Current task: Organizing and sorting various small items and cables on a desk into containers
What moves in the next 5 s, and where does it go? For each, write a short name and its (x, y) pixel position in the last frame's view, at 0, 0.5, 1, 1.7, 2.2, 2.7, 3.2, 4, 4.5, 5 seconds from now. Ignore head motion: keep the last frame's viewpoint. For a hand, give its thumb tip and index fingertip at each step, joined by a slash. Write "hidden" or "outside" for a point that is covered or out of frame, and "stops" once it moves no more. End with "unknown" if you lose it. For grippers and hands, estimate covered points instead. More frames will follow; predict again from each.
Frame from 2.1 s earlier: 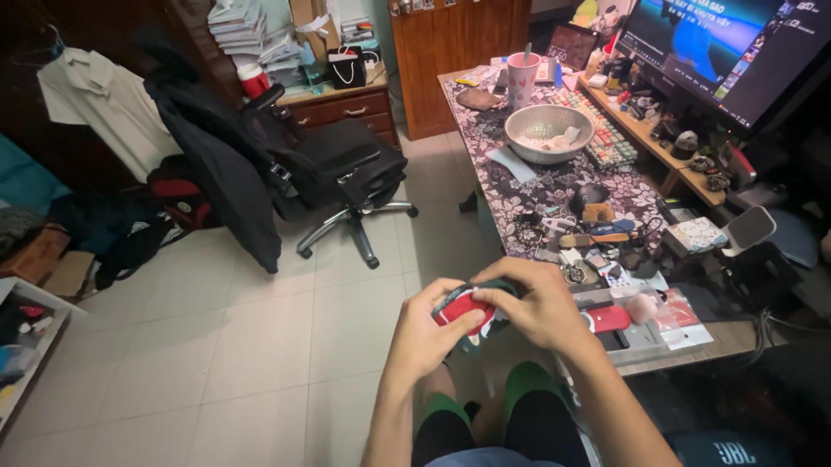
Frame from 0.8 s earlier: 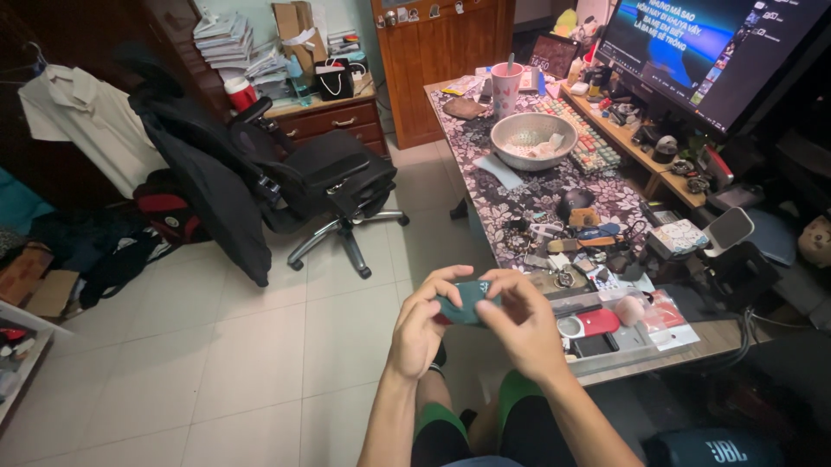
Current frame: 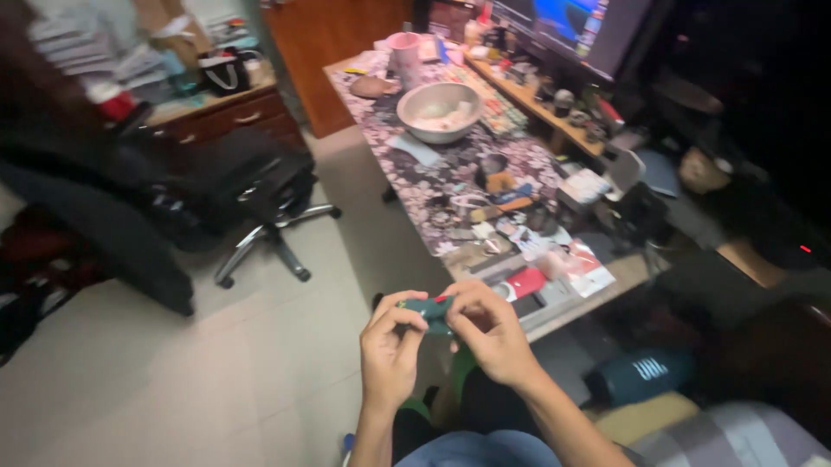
dark green and red pouch: (430, 313) (543, 276) (565, 277) (561, 293) (565, 292) (568, 296) (565, 290) stops
wooden-handled paintbrush: (500, 209) (500, 209) (500, 209) (500, 209) (500, 209) (500, 209) (492, 215) (506, 242) (535, 286) (537, 281)
left hand: (420, 317)/(425, 327) (525, 293)/(532, 274) (565, 299)/(550, 283) (546, 300)/(553, 290) (568, 311)/(549, 303) (545, 317)/(544, 305) (562, 331)/(558, 290) (487, 288)/(491, 278) (517, 300)/(516, 291) (519, 289)/(516, 273)
right hand: (448, 315)/(450, 316) (561, 289)/(551, 274) (567, 281)/(569, 271) (560, 299)/(571, 292) (570, 301)/(569, 285) (568, 311)/(566, 286) (512, 221)/(501, 207) (531, 217)/(526, 219) (551, 271)/(547, 267) (555, 266)/(554, 263)

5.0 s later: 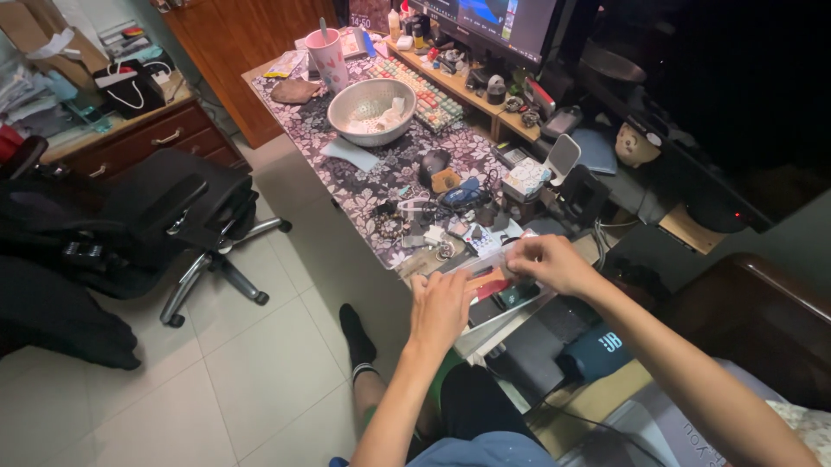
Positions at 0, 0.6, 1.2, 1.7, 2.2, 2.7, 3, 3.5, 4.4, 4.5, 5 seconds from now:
wooden-handled paintbrush: (491, 285) (473, 282) stops
oval wooden brush: (445, 179) (445, 179) (443, 185) (433, 186) (441, 199) (422, 261) (416, 247) (415, 238) stops
black wristwatch: hidden hidden hidden hidden hidden hidden (488, 197) (486, 182) (504, 244) (504, 244) (485, 258)
left hand: (475, 295)/(469, 279) (512, 353)/(515, 352) unknown
right hand: (506, 266)/(505, 263) (479, 189)/(473, 189) (455, 176)/(457, 174) (448, 188)/(440, 175) (453, 205)/(450, 188) (490, 201)/(491, 200) (486, 211)/(487, 210) (482, 186)/(486, 180) (498, 244)/(499, 267) (499, 241)/(509, 270) (488, 260)/(480, 241)

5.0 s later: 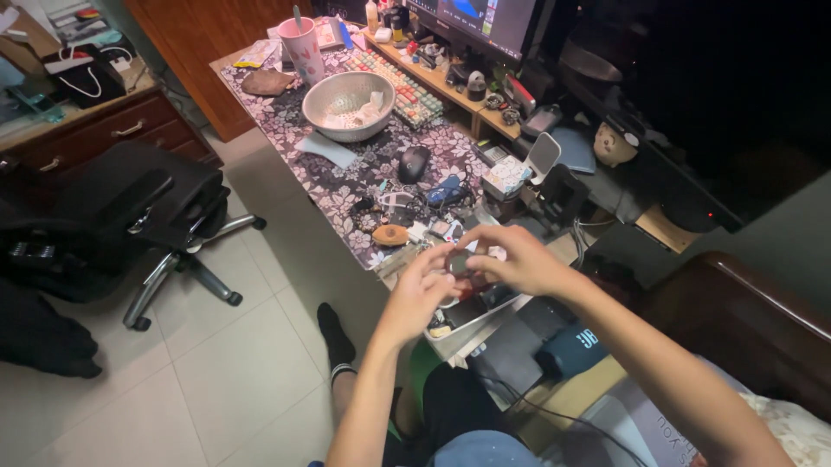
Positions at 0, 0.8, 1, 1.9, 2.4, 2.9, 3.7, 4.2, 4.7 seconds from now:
black wristwatch: (460, 263) (450, 277) (447, 279) (434, 289) stops
left hand: (455, 278)/(454, 244) (439, 289)/(430, 284) (434, 290)/(425, 273) (440, 279)/(425, 272) (427, 243)/(409, 228) (433, 236)/(419, 222) (415, 287)/(414, 289) (425, 306)/(417, 286) (425, 286)/(420, 276)
right hand: (463, 264)/(456, 244) (470, 267)/(470, 263) (471, 262)/(474, 251) (437, 229)/(445, 226) (440, 223)/(436, 213) (457, 206)/(448, 198) (438, 286)/(439, 271) (440, 283)/(437, 271) (441, 290)/(437, 275)

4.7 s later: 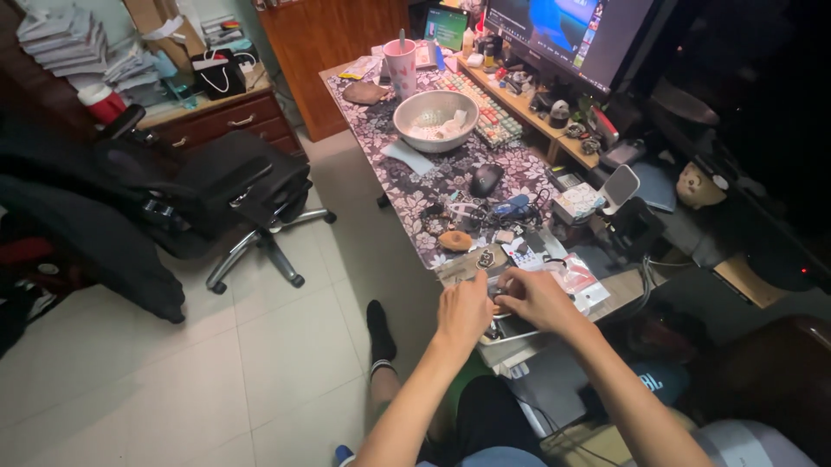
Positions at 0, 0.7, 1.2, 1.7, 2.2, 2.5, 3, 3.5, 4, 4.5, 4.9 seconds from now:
small silver ring: hidden hidden hidden hidden hidden hidden (488, 222) (492, 200) (477, 179) (474, 165) (397, 219)
left hand: (485, 296)/(481, 285) (486, 312)/(475, 291) (487, 312)/(473, 291) (484, 314)/(471, 296) (484, 316)/(472, 298) (438, 335)/(445, 333) (406, 343)/(411, 339) (442, 308)/(444, 305) (489, 210)/(474, 175) (469, 175)/(466, 159) (326, 242)/(340, 245)
right hand: (500, 302)/(498, 287) (498, 303)/(500, 287) (498, 306)/(498, 283) (496, 317)/(498, 307) (499, 282)/(501, 273) (511, 233)/(503, 234) (498, 231)/(489, 226) (487, 201)/(494, 202) (473, 180)/(481, 168) (479, 160)/(492, 158) (475, 173)/(480, 190)

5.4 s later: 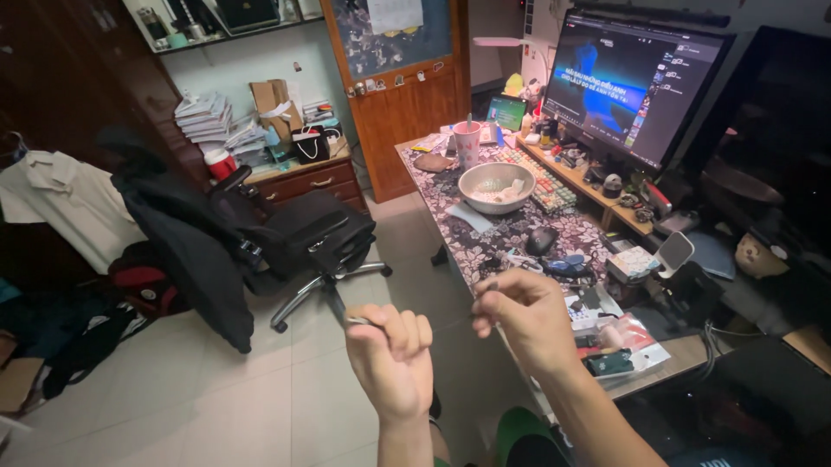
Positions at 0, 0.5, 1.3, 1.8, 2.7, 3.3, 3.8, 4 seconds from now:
small silver ring: (356, 320) (456, 371) (457, 320) (454, 335) hidden hidden hidden hidden
left hand: (357, 330)/(387, 325) (448, 384)/(471, 347) (440, 324)/(468, 325) (444, 341)/(462, 334) (492, 330)/(493, 331) (501, 341)/(504, 349) (504, 353)/(529, 345) (509, 351)/(536, 348)
right hand: (478, 297)/(480, 293) (490, 360)/(492, 354) (457, 341)/(460, 334) (460, 342)/(445, 325) (494, 324)/(486, 311) (515, 368)/(517, 364) (519, 372)/(523, 355) (525, 373)/(523, 364)

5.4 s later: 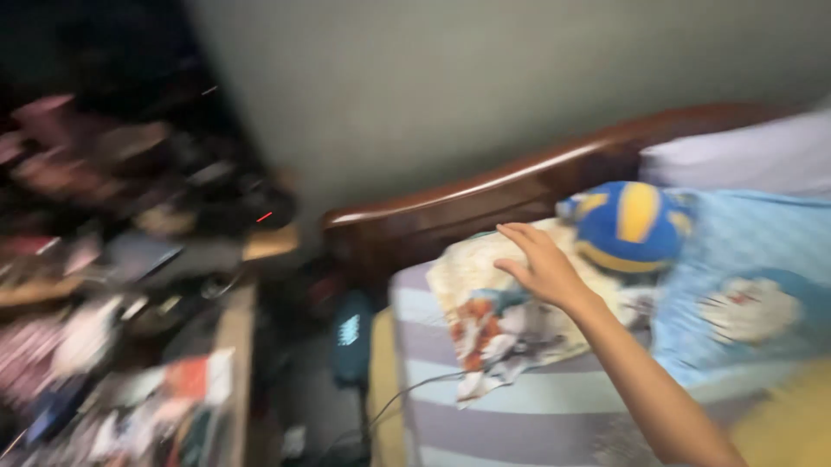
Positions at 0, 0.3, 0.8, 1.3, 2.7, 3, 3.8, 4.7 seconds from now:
left hand: (191, 461)/(172, 443) outside outside outside outside unknown
right hand: (498, 264)/(497, 230) (356, 298)/(333, 292) outside outside outside unknown

